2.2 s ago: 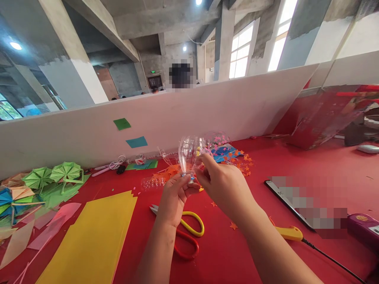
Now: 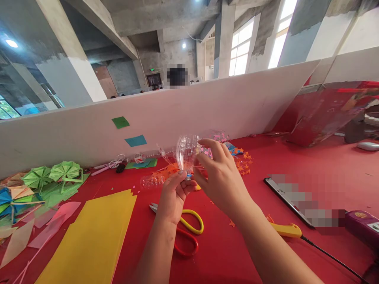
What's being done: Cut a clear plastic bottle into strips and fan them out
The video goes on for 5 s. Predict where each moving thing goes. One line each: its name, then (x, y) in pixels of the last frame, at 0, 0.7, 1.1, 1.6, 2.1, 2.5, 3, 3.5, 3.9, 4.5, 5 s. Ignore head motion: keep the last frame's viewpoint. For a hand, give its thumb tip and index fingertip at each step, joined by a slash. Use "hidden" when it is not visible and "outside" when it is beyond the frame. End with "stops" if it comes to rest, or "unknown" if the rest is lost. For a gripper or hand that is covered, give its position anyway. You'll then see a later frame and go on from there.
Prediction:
clear plastic bottle top cut into strips: (188, 154) (181, 151) (175, 149) (176, 149) (182, 150) (189, 153) (202, 159) (200, 158) (191, 154) (194, 152) (194, 152)
left hand: (188, 172)/(187, 174) (183, 169)/(182, 172) (178, 168)/(176, 172) (176, 167)/(178, 169) (182, 169)/(184, 169) (187, 171)/(190, 174) (196, 179)/(198, 177) (193, 176)/(195, 178) (188, 172)/(189, 174) (186, 171)/(193, 172) (189, 173)/(192, 174)
right hand: (199, 164)/(195, 167) (195, 162)/(190, 168) (189, 165)/(185, 174) (198, 159)/(194, 166) (195, 159)/(187, 155) (202, 156)/(195, 148) (217, 150)/(211, 147) (222, 150)/(220, 156) (213, 158)/(211, 163) (218, 141)/(219, 149) (220, 142)/(221, 149)

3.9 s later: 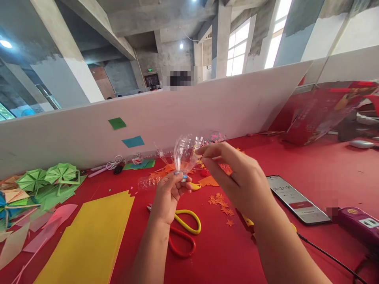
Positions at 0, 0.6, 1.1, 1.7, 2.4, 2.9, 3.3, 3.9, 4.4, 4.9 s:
clear plastic bottle top cut into strips: (187, 155) (189, 153) (189, 153) (189, 155) (204, 161) (204, 161) (186, 153) (170, 149) (177, 150) (176, 149)
left hand: (183, 172)/(185, 175) (182, 171)/(189, 173) (185, 173)/(188, 175) (185, 175)/(190, 175) (195, 182)/(200, 182) (196, 183)/(199, 183) (183, 172)/(187, 175) (175, 168)/(178, 168) (179, 169)/(181, 170) (177, 169)/(178, 175)
right hand: (207, 159)/(205, 164) (212, 141)/(214, 150) (214, 142)/(215, 149) (211, 152)/(209, 152) (223, 151)/(213, 133) (227, 150)/(216, 129) (203, 170)/(199, 157) (193, 169)/(174, 165) (187, 165)/(185, 172) (183, 172)/(183, 184)

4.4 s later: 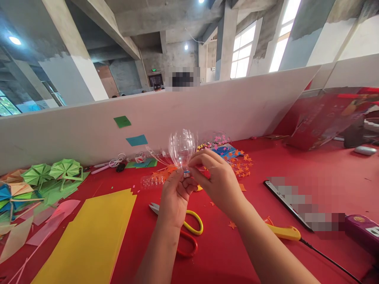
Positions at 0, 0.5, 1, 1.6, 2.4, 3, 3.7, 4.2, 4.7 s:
clear plastic bottle top cut into strips: (183, 150) (183, 148) (184, 149) (182, 150) (196, 156) (188, 152) (190, 152) (187, 149) (190, 149)
left hand: (185, 168)/(187, 170) (183, 168)/(183, 175) (184, 170)/(186, 170) (184, 172)/(184, 171) (192, 175)/(193, 175) (188, 172)/(189, 172) (190, 171)/(192, 172) (184, 171)/(183, 174) (186, 171)/(186, 173)
right hand: (193, 165)/(191, 171) (190, 172)/(189, 183) (192, 170)/(191, 177) (189, 173)/(187, 179) (212, 160)/(205, 164) (197, 167)/(191, 170) (195, 169)/(193, 171) (192, 173)/(189, 181) (193, 169)/(190, 177)

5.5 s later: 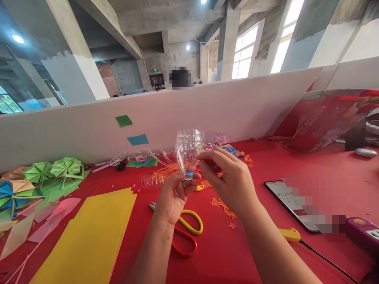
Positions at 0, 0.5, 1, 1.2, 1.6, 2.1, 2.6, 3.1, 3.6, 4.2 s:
right hand: (203, 162)/(197, 165) (200, 164)/(194, 165) (199, 163)/(194, 160) (197, 167)/(196, 171) (195, 171)/(193, 180) (194, 171)/(193, 181) (196, 169)/(191, 170) (202, 162)/(191, 163) (198, 164)/(190, 161) (193, 168)/(190, 174)

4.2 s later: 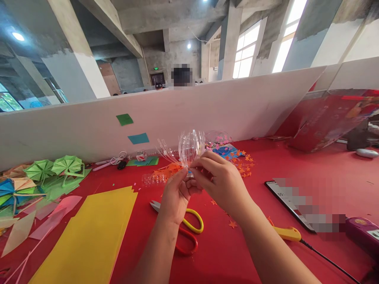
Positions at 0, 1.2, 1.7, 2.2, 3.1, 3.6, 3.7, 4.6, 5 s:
left hand: (188, 167)/(195, 171) (186, 170)/(191, 172) (188, 171)/(193, 173) (189, 171)/(194, 177) (184, 168)/(185, 178) (187, 168)/(189, 169) (187, 168)/(188, 169) (190, 172)/(190, 171) (189, 171)/(190, 171)
right hand: (195, 167)/(192, 173) (204, 161)/(195, 163) (204, 160)/(195, 161) (198, 167)/(196, 171) (190, 172)/(187, 182) (192, 170)/(188, 175) (195, 170)/(188, 173) (203, 161)/(195, 161) (201, 163)/(194, 164)

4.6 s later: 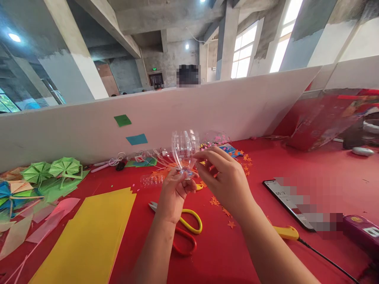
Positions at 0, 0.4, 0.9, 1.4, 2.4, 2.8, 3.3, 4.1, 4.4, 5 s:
left hand: (188, 172)/(188, 172) (187, 172)/(188, 172) (188, 172)/(189, 174) (187, 173)/(189, 176) (188, 172)/(188, 176) (182, 168)/(180, 176) (184, 171)/(185, 175) (187, 171)/(190, 175) stops
right hand: (200, 162)/(193, 162) (198, 164)/(191, 165) (198, 164)/(190, 161) (197, 165)/(186, 161) (196, 167)/(192, 174) (188, 176)/(188, 189) (188, 175)/(187, 182) (200, 163)/(192, 161) (200, 163)/(193, 158) (198, 163)/(191, 162)

